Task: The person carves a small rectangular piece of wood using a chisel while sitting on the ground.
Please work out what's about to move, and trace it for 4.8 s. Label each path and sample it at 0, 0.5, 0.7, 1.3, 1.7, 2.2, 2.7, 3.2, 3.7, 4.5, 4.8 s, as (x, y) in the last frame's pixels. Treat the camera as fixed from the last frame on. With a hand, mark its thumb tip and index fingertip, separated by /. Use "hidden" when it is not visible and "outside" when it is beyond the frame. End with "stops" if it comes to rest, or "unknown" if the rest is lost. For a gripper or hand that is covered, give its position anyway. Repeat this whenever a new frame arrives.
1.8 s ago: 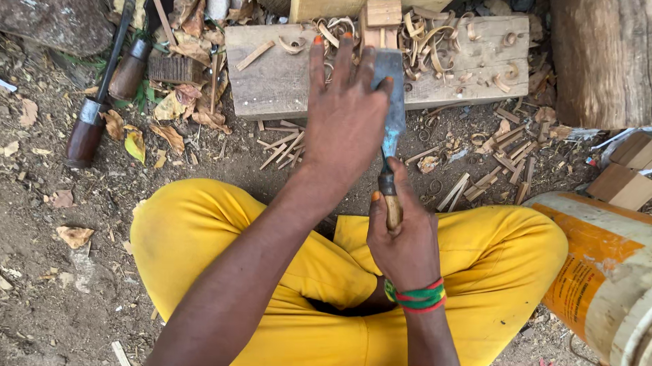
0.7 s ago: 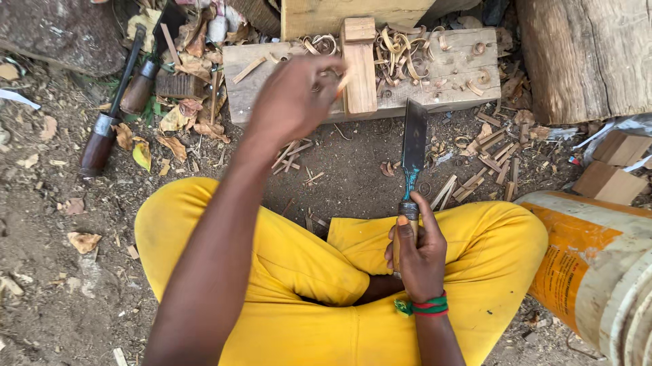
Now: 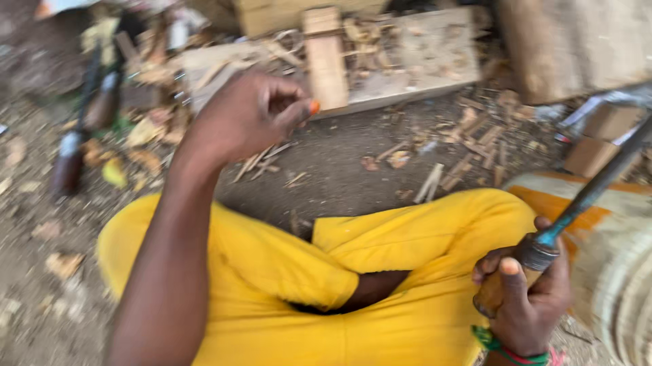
wide flat chisel with wooden handle: (565, 219) (576, 219) (563, 222) (566, 214) (562, 201) (452, 193) (409, 183) (405, 185) (402, 184) (400, 180) (377, 167)
thin pale wood strip: (427, 184) (427, 184) (415, 175) (364, 135) (317, 98) (319, 52) (314, 39) (335, 75) (323, 58) stops
left hand: (311, 114)/(315, 114) (428, 181)/(428, 183) (447, 177)/(454, 168) (447, 180)/(454, 153) (321, 67)/(317, 26) (309, 54)/(308, 7) (305, 44)/(307, 20) (335, 80)/(335, 59) (328, 104)/(328, 95) (321, 94)/(330, 81) (323, 103)/(331, 82)
right hand: (505, 256)/(534, 222) (522, 255)/(543, 235) (518, 252)/(538, 232) (516, 248)/(535, 228) (514, 238)/(530, 222) (421, 232)/(443, 213) (393, 227)/(418, 204) (391, 229)/(415, 204) (389, 230)/(413, 204) (388, 227)/(411, 198) (365, 218)/(382, 188)

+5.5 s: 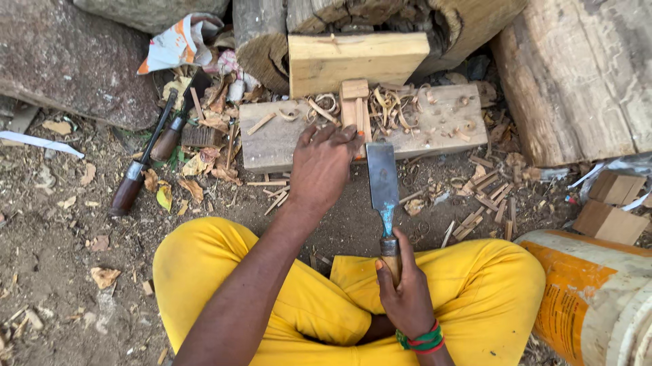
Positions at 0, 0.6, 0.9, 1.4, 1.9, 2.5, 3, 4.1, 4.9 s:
wide flat chisel with wooden handle: (386, 213) (391, 218) (390, 215) (384, 229) (376, 224) (376, 224) (377, 224) (374, 219) (356, 183)
left hand: (337, 155)/(359, 141) (331, 153)/(356, 139) (333, 154)/(359, 135) (338, 157)/(358, 138) (338, 154)/(359, 135) (339, 156)/(358, 136) (340, 157)/(358, 135) (364, 199)/(361, 176) (350, 174)/(348, 151)
right hand: (379, 262)/(395, 231) (385, 264)/(399, 233) (383, 264)/(401, 229) (380, 279)/(395, 247) (373, 275)/(387, 242) (374, 274)/(387, 243) (373, 273)/(388, 243) (374, 268)/(383, 238) (354, 215)/(361, 192)

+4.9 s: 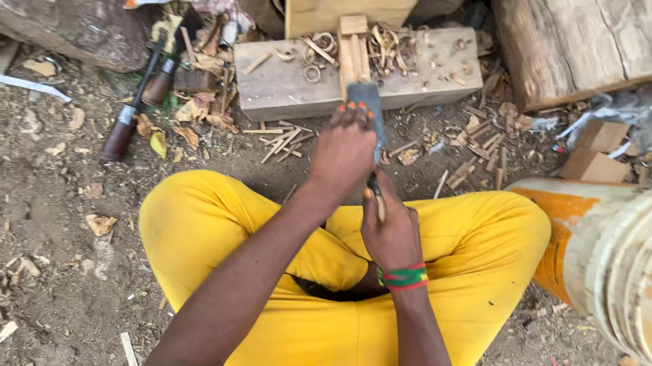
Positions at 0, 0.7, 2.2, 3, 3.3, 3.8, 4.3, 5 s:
wide flat chisel with wooden handle: (371, 153) (383, 152) (466, 165) (424, 203) (421, 203) (412, 199) (407, 203) (388, 204)
thin pale wood strip: (356, 58) (356, 58) (356, 58) (376, 77) (371, 77) (377, 76) (376, 72) (374, 69)
left hand: (364, 140)/(363, 111) (376, 132)/(379, 110) (344, 95)/(344, 42) (366, 127)/(381, 103) (370, 133)/(372, 108) (379, 126)/(380, 108) (345, 122)/(376, 103) (348, 125)/(375, 97)
right hand: (367, 193)/(377, 165) (375, 205)/(387, 174) (451, 210)/(469, 173) (405, 250)/(428, 213) (403, 254)/(425, 215) (395, 253)/(415, 216) (396, 256)/(419, 221) (384, 260)/(399, 226)

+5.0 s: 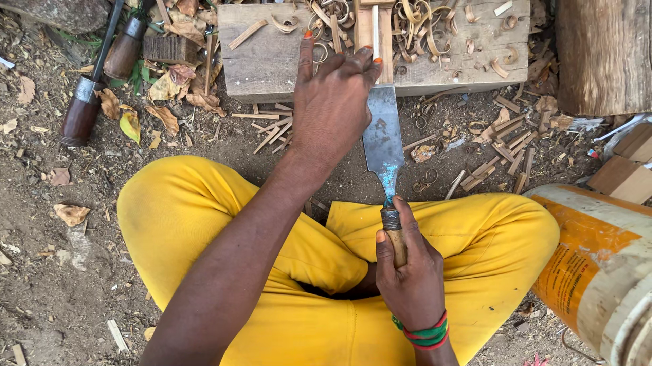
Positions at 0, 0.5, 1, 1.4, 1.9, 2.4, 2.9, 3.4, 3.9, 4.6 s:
wide flat chisel with wooden handle: (387, 177) (387, 177) (386, 176) (383, 176) (378, 137) (365, 119) (425, 150) (412, 178) (411, 175) (397, 176)
left hand: (347, 95)/(376, 66) (350, 91)/(373, 65) (351, 93)/(373, 64) (354, 99)/(367, 69) (370, 119)/(371, 97) (350, 115)/(364, 91) (349, 85)/(357, 46) (347, 101)/(375, 58) (350, 90)/(381, 50) (350, 80)/(379, 50)
right hand: (382, 233)/(397, 200) (380, 233)/(393, 202) (380, 232)/(394, 202) (377, 231)/(389, 194) (367, 193)/(383, 160) (356, 164)/(368, 127) (414, 193)/(428, 157) (399, 224)/(415, 193) (398, 224)/(413, 194) (391, 225)/(404, 197)

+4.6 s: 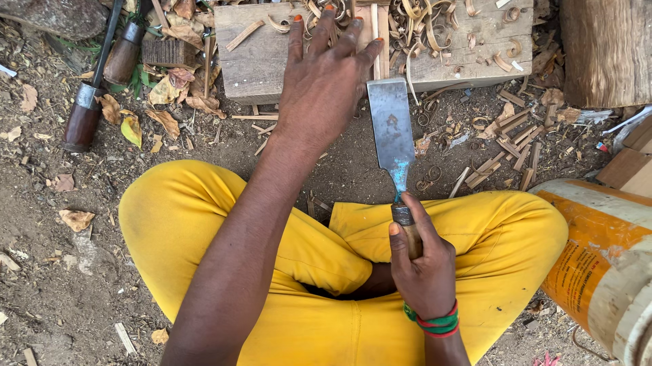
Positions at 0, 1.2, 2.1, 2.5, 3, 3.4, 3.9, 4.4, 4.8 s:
wide flat chisel with wooden handle: (398, 175) (368, 86) (419, 158) (410, 165) (396, 173) (391, 171) (388, 168) (382, 147) (364, 111)
thin pale wood strip: (375, 37) hidden (371, 29) (370, 27) (373, 23) (373, 22) (369, 19) (371, 38) (371, 38)
left hand: (347, 79)/(376, 47) (344, 86)/(360, 25) (350, 92)/(388, 62) (346, 84)/(375, 49) (340, 87)/(373, 51) (341, 81)/(372, 46) (340, 83)/(370, 46) (362, 151)/(372, 109) (351, 93)/(357, 39)
right hand: (393, 225)/(406, 196) (358, 144)/(368, 105) (407, 203)/(420, 174) (396, 216)/(414, 185) (388, 224)/(403, 194) (382, 223)/(399, 192) (381, 223)/(396, 186) (373, 201)/(387, 163) (351, 158)/(365, 121)

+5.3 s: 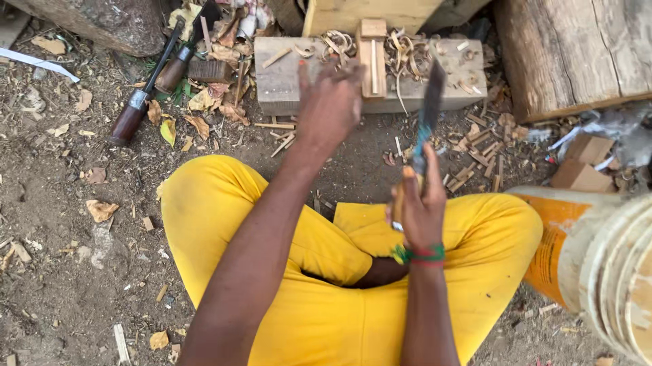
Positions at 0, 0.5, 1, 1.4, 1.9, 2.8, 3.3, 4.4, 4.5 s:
wide flat chisel with wooden handle: (422, 140) (399, 175) (386, 128) (381, 109) (429, 175) (411, 172) (412, 170) (404, 172) (401, 169)
thin pale wood strip: (374, 66) (380, 71) (379, 48) (377, 55) (376, 63) (376, 61) (375, 61) (382, 61) (381, 58)
left hand: (349, 97)/(363, 67) (360, 97)/(382, 74) (365, 105)/(379, 96) (364, 93)/(376, 79) (360, 111)/(382, 88) (352, 103)/(377, 83) (344, 103)/(372, 81) (347, 101)/(380, 81) (347, 100)/(381, 78)
right hand: (409, 169)/(420, 142) (393, 219)/(405, 194) (381, 170)/(391, 141) (374, 148)/(384, 115) (425, 209)/(433, 186) (406, 211)/(415, 186) (407, 212)/(416, 186) (399, 213)/(411, 190) (397, 211)/(409, 186)

